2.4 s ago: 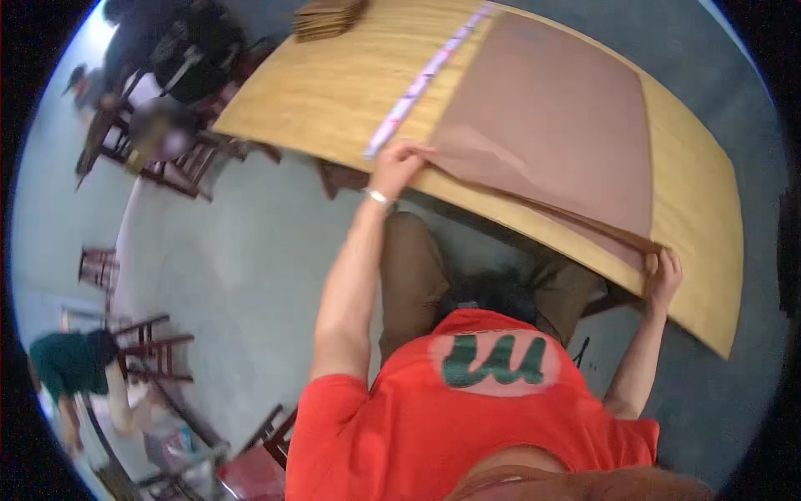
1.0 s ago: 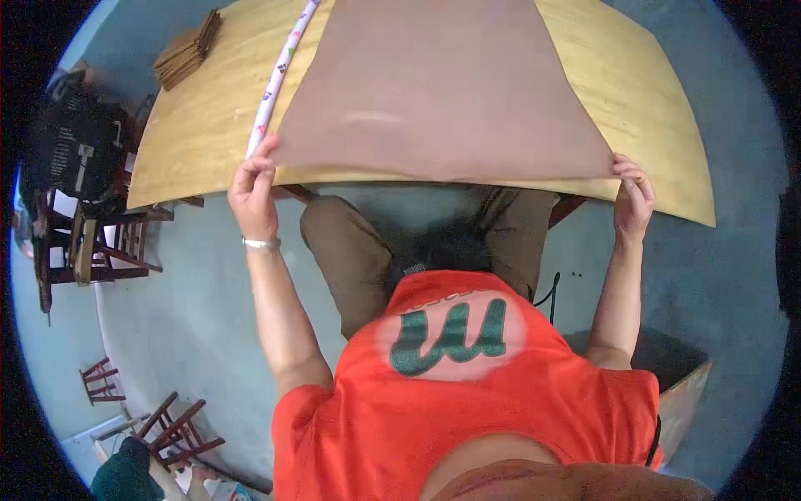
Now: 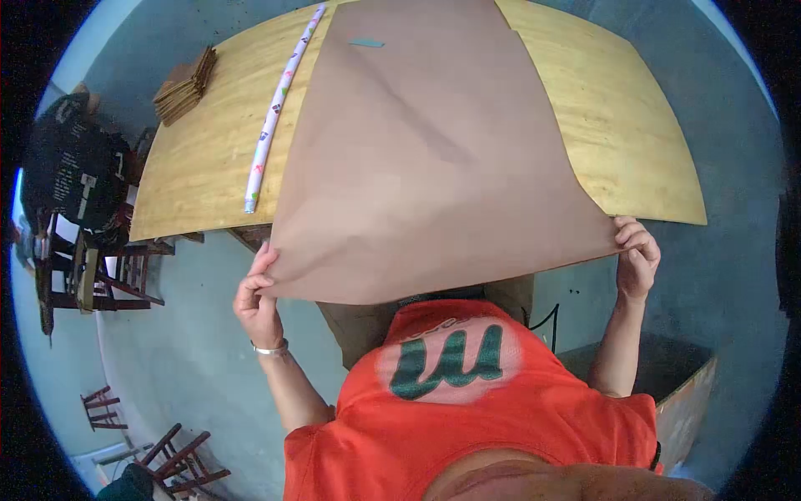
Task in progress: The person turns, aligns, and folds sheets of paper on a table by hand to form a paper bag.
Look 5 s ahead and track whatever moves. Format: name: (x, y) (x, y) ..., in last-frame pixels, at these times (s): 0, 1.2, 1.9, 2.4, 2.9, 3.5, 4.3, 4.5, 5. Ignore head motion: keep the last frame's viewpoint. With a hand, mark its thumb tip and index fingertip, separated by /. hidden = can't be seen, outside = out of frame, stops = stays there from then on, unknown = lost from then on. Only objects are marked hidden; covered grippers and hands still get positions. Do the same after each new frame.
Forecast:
large gold and brown paper sheet: (428, 157) (413, 169) (411, 194) (435, 203) (456, 210) (442, 197) (420, 177) (415, 174) (431, 201)
left hand: (271, 280)/(268, 287) (233, 262)/(229, 265) (247, 279)/(244, 278) (242, 276)/(239, 274) (221, 256)/(217, 253) (203, 246)/(195, 243) (254, 271)/(255, 274) (262, 278)/(264, 275) (239, 250)/(245, 243)
right hand: (630, 252)/(627, 249) (647, 257)/(643, 251) (611, 285)/(609, 281) (618, 294)/(617, 291) (651, 254)/(647, 243) (660, 260)/(651, 243) (602, 266)/(599, 265) (607, 265)/(603, 263) (648, 209)/(638, 186)

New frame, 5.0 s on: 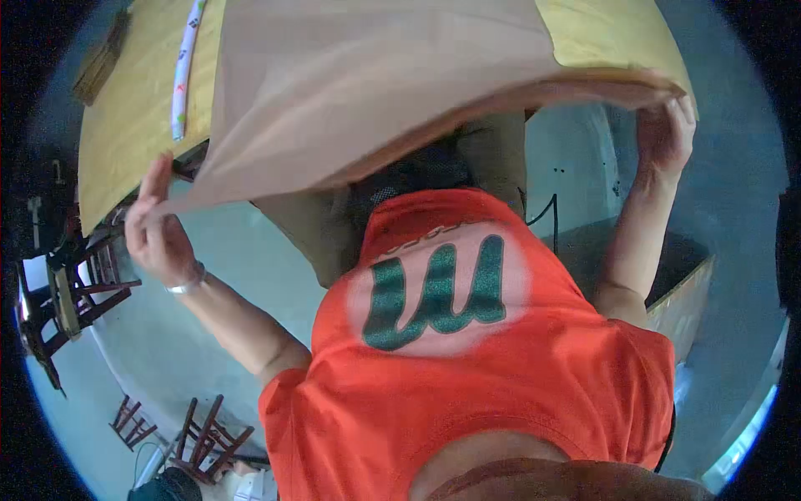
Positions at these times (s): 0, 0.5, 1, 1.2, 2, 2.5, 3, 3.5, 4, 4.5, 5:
large gold and brown paper sheet: (382, 63) (384, 47) (377, 1) (363, 14) (351, 13) (353, 24) (357, 33) (378, 18) (377, 22) (368, 45) (358, 75)
white patterned tube: (185, 56) (185, 56) (185, 56) (185, 56) (185, 56) (185, 56) (185, 56) outside outside outside (232, 9)
left hand: (154, 207)/(158, 196) (132, 194)/(127, 180) (146, 207)/(145, 201) (165, 213)/(164, 208) (210, 246)/(224, 230) (229, 249)/(235, 232) (166, 112)/(157, 108) (181, 85)/(177, 84) (240, 32)/(244, 16) (200, 70)/(205, 49) (252, 235)/(231, 201)
right hand: (671, 98)/(656, 70) (663, 65)/(653, 48) (662, 89)/(648, 74) (659, 96)/(647, 90) (658, 97)/(645, 92) (653, 114)/(639, 112) (650, 110)/(637, 111) (648, 106)/(633, 106) (639, 103)/(626, 105) (643, 104)/(628, 101) (635, 88)/(619, 76)

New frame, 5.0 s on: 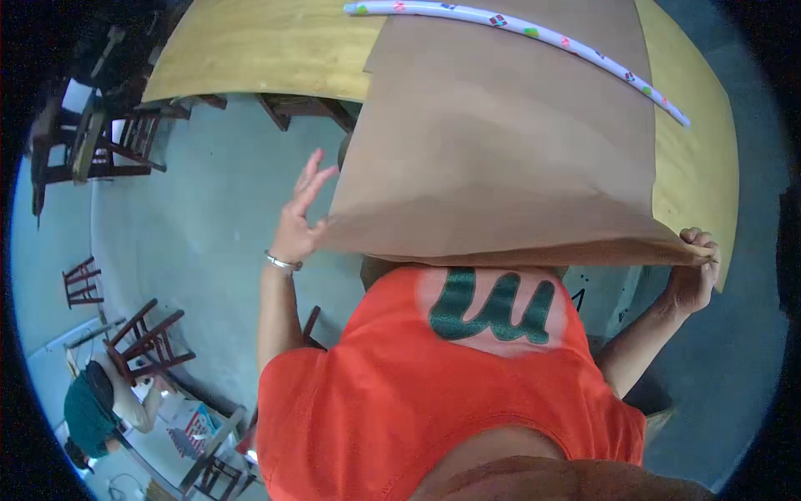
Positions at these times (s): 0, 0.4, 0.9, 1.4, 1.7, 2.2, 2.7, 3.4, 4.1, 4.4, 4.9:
large gold and brown paper sheet: (507, 125) (499, 119) (508, 112) (509, 120) (512, 122) (546, 131) (558, 100) (562, 110) (563, 98) (570, 41) (570, 41)
left hand: (334, 212)/(333, 168) (336, 207)/(329, 178) (324, 168)/(325, 159) (320, 115)/(327, 113) (313, 98)/(318, 98) (320, 17)/(329, 31) outside outside outside outside (412, 266)/(398, 244)
right hand: (705, 270)/(699, 255) (713, 249)/(710, 228) (718, 235)/(715, 221) (721, 199)/(715, 191) (719, 183)/(714, 178) (733, 192)/(730, 188) (692, 124)/(687, 124) (694, 127)/(692, 129) (684, 112)/(691, 108) (705, 116)/(710, 106) (464, 278)/(456, 232)

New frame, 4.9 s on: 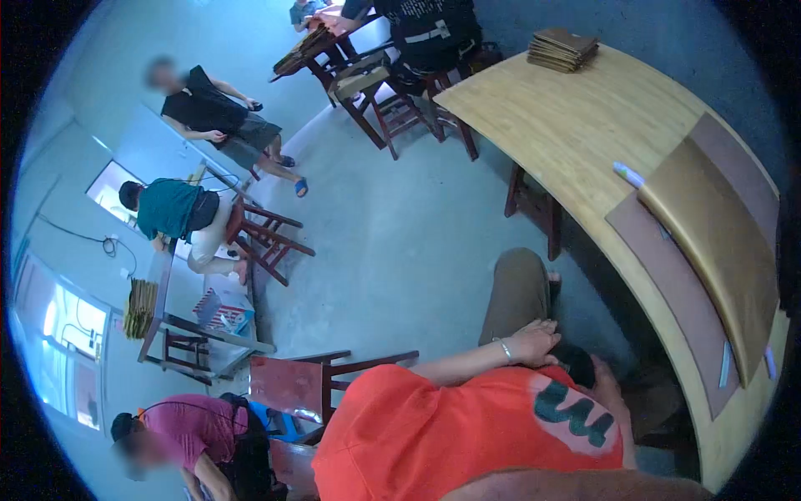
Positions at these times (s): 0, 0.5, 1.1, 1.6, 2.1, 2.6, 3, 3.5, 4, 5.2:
left hand: (559, 348)/(559, 330) (542, 380)/(537, 360) (537, 342)/(549, 355) (532, 355)/(543, 348) (525, 346)/(538, 337) (507, 332)/(523, 321) (502, 326)/(522, 332) (505, 331)/(523, 336) (503, 328)/(521, 332) (501, 326)/(519, 331)
right hand: (577, 384)/(595, 350) (579, 395)/(598, 368) (581, 388)/(601, 356) (603, 370)/(606, 352) (605, 360)/(591, 359) (594, 351)/(588, 338) (598, 346)/(581, 346) (604, 344)/(582, 347) (597, 338)/(579, 342) (591, 336)/(575, 338)

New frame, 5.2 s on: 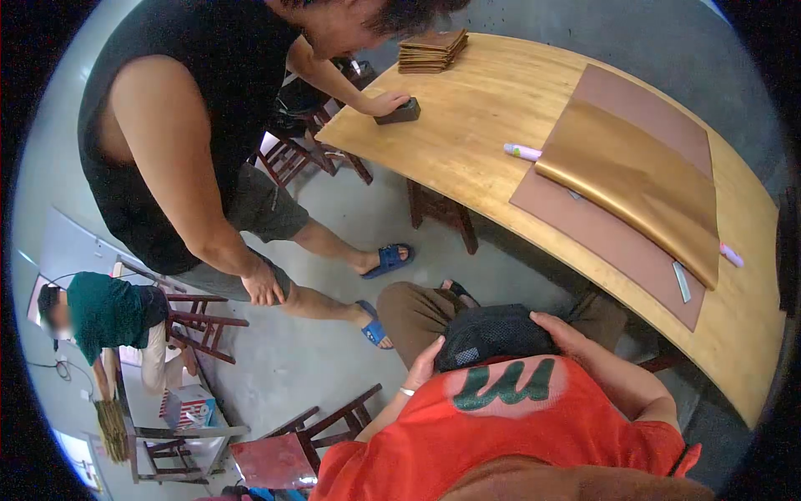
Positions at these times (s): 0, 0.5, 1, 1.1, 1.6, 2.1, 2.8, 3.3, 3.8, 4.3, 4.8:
right hand: (533, 315)/(518, 322) (534, 313)/(520, 322) (535, 313)/(520, 322) (535, 314)/(519, 323) (535, 315)/(519, 323) (534, 315)/(517, 322) (534, 316)/(520, 325) (536, 318)/(521, 325) (540, 324)/(525, 330) (556, 333)/(540, 334) (567, 340)/(559, 336)

